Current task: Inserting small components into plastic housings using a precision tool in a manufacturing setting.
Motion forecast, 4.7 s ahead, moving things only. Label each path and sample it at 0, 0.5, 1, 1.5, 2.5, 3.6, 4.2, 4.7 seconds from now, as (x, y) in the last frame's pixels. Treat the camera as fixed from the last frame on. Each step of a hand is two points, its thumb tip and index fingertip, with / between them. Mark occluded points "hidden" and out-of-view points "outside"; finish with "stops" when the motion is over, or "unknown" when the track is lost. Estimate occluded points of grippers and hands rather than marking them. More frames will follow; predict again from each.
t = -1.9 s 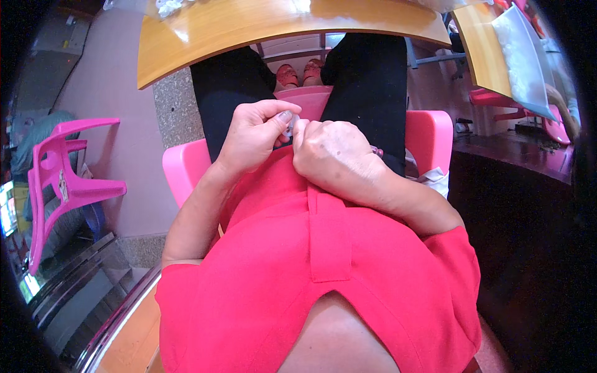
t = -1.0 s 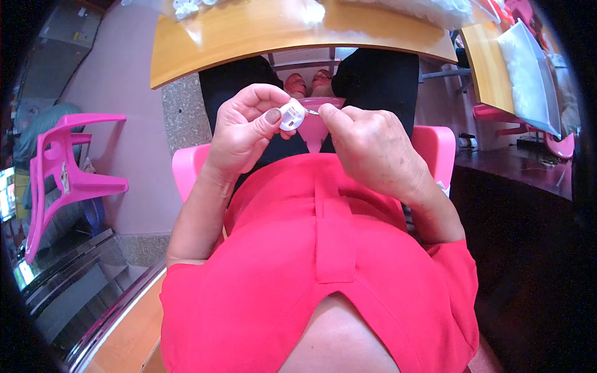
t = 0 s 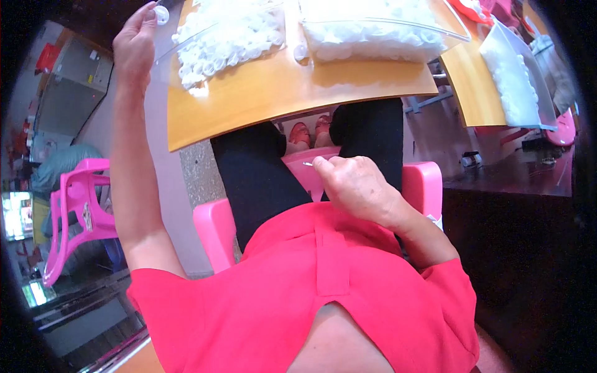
thin metal precision tool: (309, 164) (316, 155) (337, 136) (315, 161) (289, 189) (295, 180) (303, 189) (301, 183)
round white plastic housing: (301, 53) (303, 50) (313, 152) (295, 171) (276, 188) (284, 185) (295, 192) (293, 186)
left hand: (161, 13)/(162, 5) (308, 63)/(302, 44) (317, 163)/(313, 134) (285, 178)/(287, 155) (262, 190)/(275, 169) (270, 183)/(283, 168) (289, 191)/(297, 180) (277, 184)/(291, 171)
right hand: (333, 179)/(329, 169) (338, 174)/(334, 161) (328, 147)/(325, 143) (308, 174)/(304, 167) (307, 201)/(293, 193) (319, 194)/(305, 183) (327, 197)/(314, 190) (326, 200)/(320, 191)

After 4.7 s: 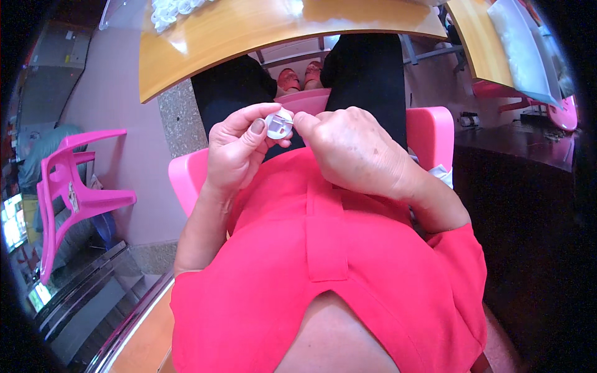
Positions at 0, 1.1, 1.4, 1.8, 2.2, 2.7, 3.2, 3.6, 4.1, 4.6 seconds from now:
thin metal precision tool: (289, 121) (282, 114) (282, 115) (281, 121) (284, 124) (373, 156) (293, 117) (291, 125) (288, 132) (293, 115)
round white plastic housing: (279, 124) (265, 111) (267, 113) (269, 117) (274, 119) (291, 131) (275, 118) (269, 124) (273, 127) (289, 132)
left hand: (259, 123)/(276, 106) (252, 115)/(261, 93) (256, 118)/(265, 95) (264, 121)/(269, 100) (273, 123)/(277, 107) (294, 131)/(299, 121) (262, 115)/(273, 98) (254, 123)/(269, 104) (266, 124)/(277, 109) (287, 128)/(294, 120)
right hand: (322, 141)/(313, 129) (291, 123)/(289, 135) (296, 128)/(288, 135) (295, 133)/(291, 135) (304, 142)/(306, 135) (312, 149)/(315, 143) (320, 136)/(316, 124) (318, 143)/(318, 132) (320, 143)/(308, 130) (319, 148)/(316, 136)

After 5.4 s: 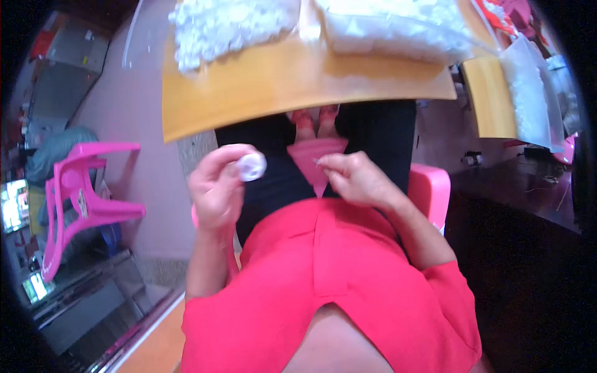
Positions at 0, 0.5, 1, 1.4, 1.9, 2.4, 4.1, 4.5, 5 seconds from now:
thin metal precision tool: (318, 161) (324, 155) (319, 164) (319, 165) (321, 167) (320, 170) (320, 178) (320, 173) (321, 167)
handful of white plastic housings: hidden hidden hidden hidden (379, 3) (369, 9) (303, 46) (313, 57) (302, 56)
left hand: (236, 168)/(243, 151) outside (379, 31)/outside (390, 30)/outside (386, 9)/outside (385, 28)/(385, 2) (303, 63)/(310, 49) (319, 77)/(316, 41) (272, 78)/(262, 66)
right hand: (329, 172)/(319, 165) (335, 166)/(325, 161) (329, 176)/(322, 172) (331, 176)/(322, 172) (333, 179)/(326, 175) (333, 181)/(330, 178) (332, 185)/(332, 186) (332, 183)/(332, 183) (335, 178)/(335, 179)

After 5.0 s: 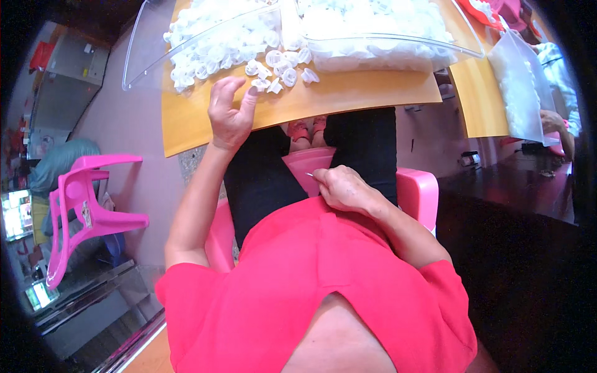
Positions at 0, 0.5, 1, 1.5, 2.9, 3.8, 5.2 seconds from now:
thin metal precision tool: (310, 174) (311, 171) (297, 170) (293, 185) (277, 206) (287, 194) (296, 208)
round white plastic housing: (260, 85) (259, 84) (281, 185) (280, 201) (264, 206) (274, 199) (285, 213)
left hand: (258, 94)/(248, 84) (258, 91)/(256, 83) (283, 192)/(280, 185) (277, 212)/(277, 187) (265, 214)/(263, 191) (264, 203)/(271, 182) (284, 215)/(290, 205)
right hand: (323, 184)/(323, 184) (324, 183)/(325, 183) (298, 182)/(288, 182) (288, 197)/(282, 187) (292, 219)/(283, 212) (308, 207)/(295, 195) (319, 216)/(312, 210)

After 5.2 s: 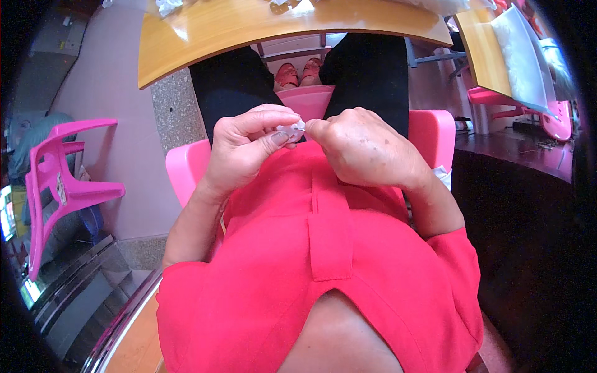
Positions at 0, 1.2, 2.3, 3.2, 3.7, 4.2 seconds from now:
thin metal precision tool: (302, 130) (299, 117) (287, 110) (373, 154) (298, 110) (297, 119)
round white plastic housing: (292, 130) (288, 115) (278, 107) (287, 119) (276, 106) (285, 113)
left hand: (288, 135)/(297, 121) (278, 116)/(286, 95) (273, 116)/(276, 88) (292, 122)/(296, 108) (264, 108)/(275, 88) (273, 115)/(286, 95)
right hand: (332, 141)/(322, 132) (321, 131)/(319, 130) (300, 124)/(293, 122) (309, 139)/(311, 129) (328, 130)/(319, 110) (329, 135)/(319, 121)

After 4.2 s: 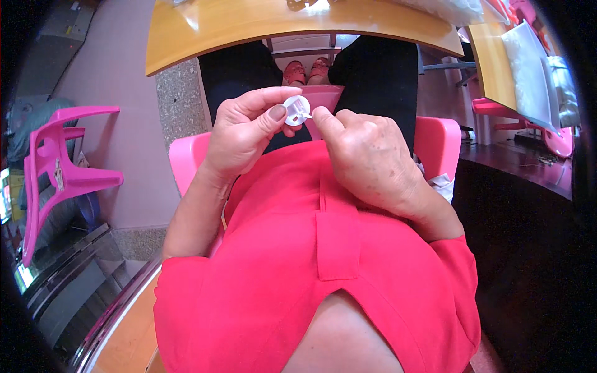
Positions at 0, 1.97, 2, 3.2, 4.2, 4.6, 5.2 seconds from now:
thin metal precision tool: (308, 117) (314, 105) (319, 101) (350, 72) (304, 99) (308, 93) (311, 92)
round white plastic housing: (296, 110) outside outside hidden hidden hidden hidden
round white plastic housing: hidden outside outside (325, 87) (290, 94) (294, 92) (298, 92)
right hand: (339, 135)/(330, 121) (349, 124)/(347, 113) (351, 124)/(347, 112) (336, 80)/(326, 75) (328, 121)/(306, 100) (331, 117)/(312, 103) (341, 119)/(323, 95)

